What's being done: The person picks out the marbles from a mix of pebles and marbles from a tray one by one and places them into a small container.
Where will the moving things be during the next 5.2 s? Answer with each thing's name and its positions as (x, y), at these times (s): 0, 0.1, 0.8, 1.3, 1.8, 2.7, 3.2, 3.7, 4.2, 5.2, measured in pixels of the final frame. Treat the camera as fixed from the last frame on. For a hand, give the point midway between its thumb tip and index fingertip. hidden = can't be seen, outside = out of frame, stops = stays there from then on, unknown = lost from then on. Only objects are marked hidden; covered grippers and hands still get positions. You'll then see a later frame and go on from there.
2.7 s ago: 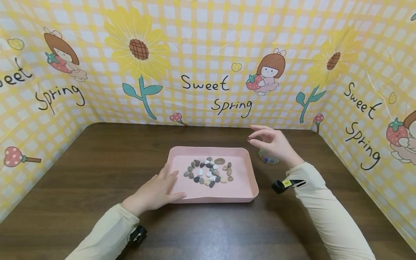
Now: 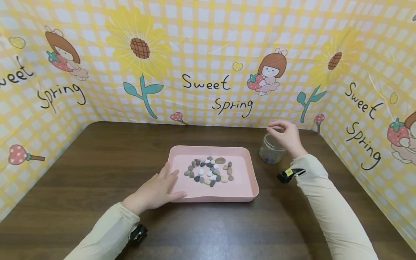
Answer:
dark glass marble: (198, 165) (198, 165) (198, 165) (198, 165) (198, 165) (197, 165) (198, 160) (202, 154) (207, 151) (221, 147)
right hand: (260, 127) (253, 128) (210, 142) (195, 150) (192, 157) (191, 164) (192, 160) (196, 154) (201, 150) (216, 146)

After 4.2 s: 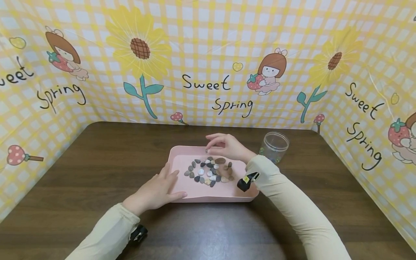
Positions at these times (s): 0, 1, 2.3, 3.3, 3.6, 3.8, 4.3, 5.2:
dark glass marble: (207, 151) (221, 147) (245, 143) (266, 137) (272, 135) (273, 134) (274, 134) hidden
right hand: (201, 150) (216, 147) (238, 142) (259, 135) (264, 133) (265, 133) (267, 132) unknown

